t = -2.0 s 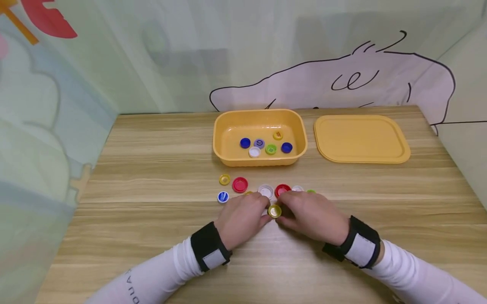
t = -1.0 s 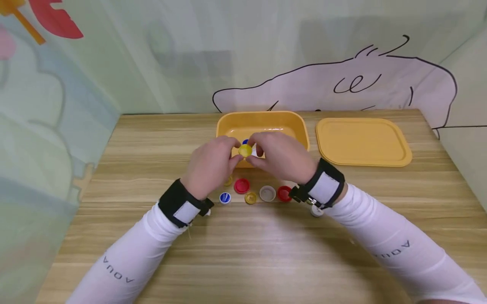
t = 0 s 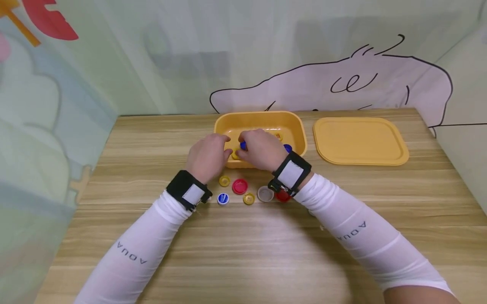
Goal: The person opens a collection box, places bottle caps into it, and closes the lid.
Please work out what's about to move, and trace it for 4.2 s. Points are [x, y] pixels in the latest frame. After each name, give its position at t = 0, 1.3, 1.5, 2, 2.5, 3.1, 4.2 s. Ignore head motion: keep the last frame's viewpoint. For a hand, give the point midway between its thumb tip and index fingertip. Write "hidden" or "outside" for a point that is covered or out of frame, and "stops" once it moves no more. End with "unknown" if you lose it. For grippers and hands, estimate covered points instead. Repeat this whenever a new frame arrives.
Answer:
blue and white bottle cap: [223, 198] [223, 198] [224, 199] [225, 195] [238, 166] [258, 131] hidden
left hand: [236, 147] [228, 200] [228, 202] [230, 198] [242, 170] [262, 134] unknown
right hand: [242, 149] [234, 197] [233, 200] [232, 197] [245, 170] [264, 136] unknown

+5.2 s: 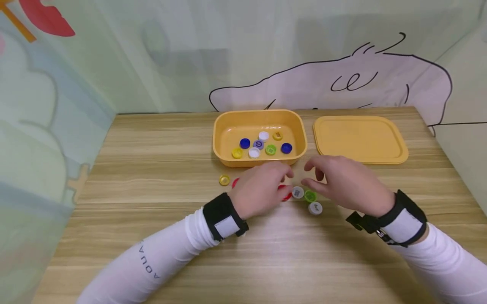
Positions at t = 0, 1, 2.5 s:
left hand: [298, 183] [310, 213] unknown
right hand: [311, 178] [316, 217] unknown

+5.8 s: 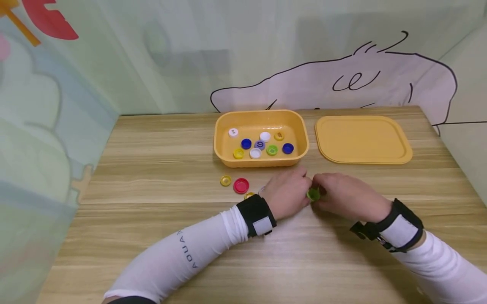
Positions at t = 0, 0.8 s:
green bottle cap: [314, 194] [284, 148]
left hand: [312, 194] [286, 150]
right hand: [317, 197] [290, 152]

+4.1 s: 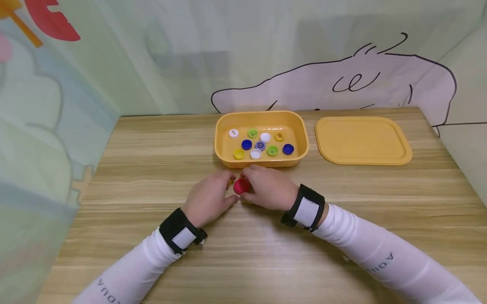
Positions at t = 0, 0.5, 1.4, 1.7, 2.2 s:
pinkish-red bottle cap: [241, 187] [241, 187] [239, 183] [239, 169] hidden
left hand: [242, 189] [242, 192] [242, 186] [241, 172] unknown
right hand: [246, 188] [247, 190] [247, 187] [246, 172] unknown

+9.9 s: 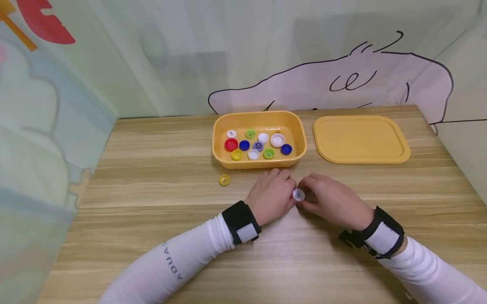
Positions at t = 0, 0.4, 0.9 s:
white bottle cap with QR code: [298, 195] [296, 185] hidden

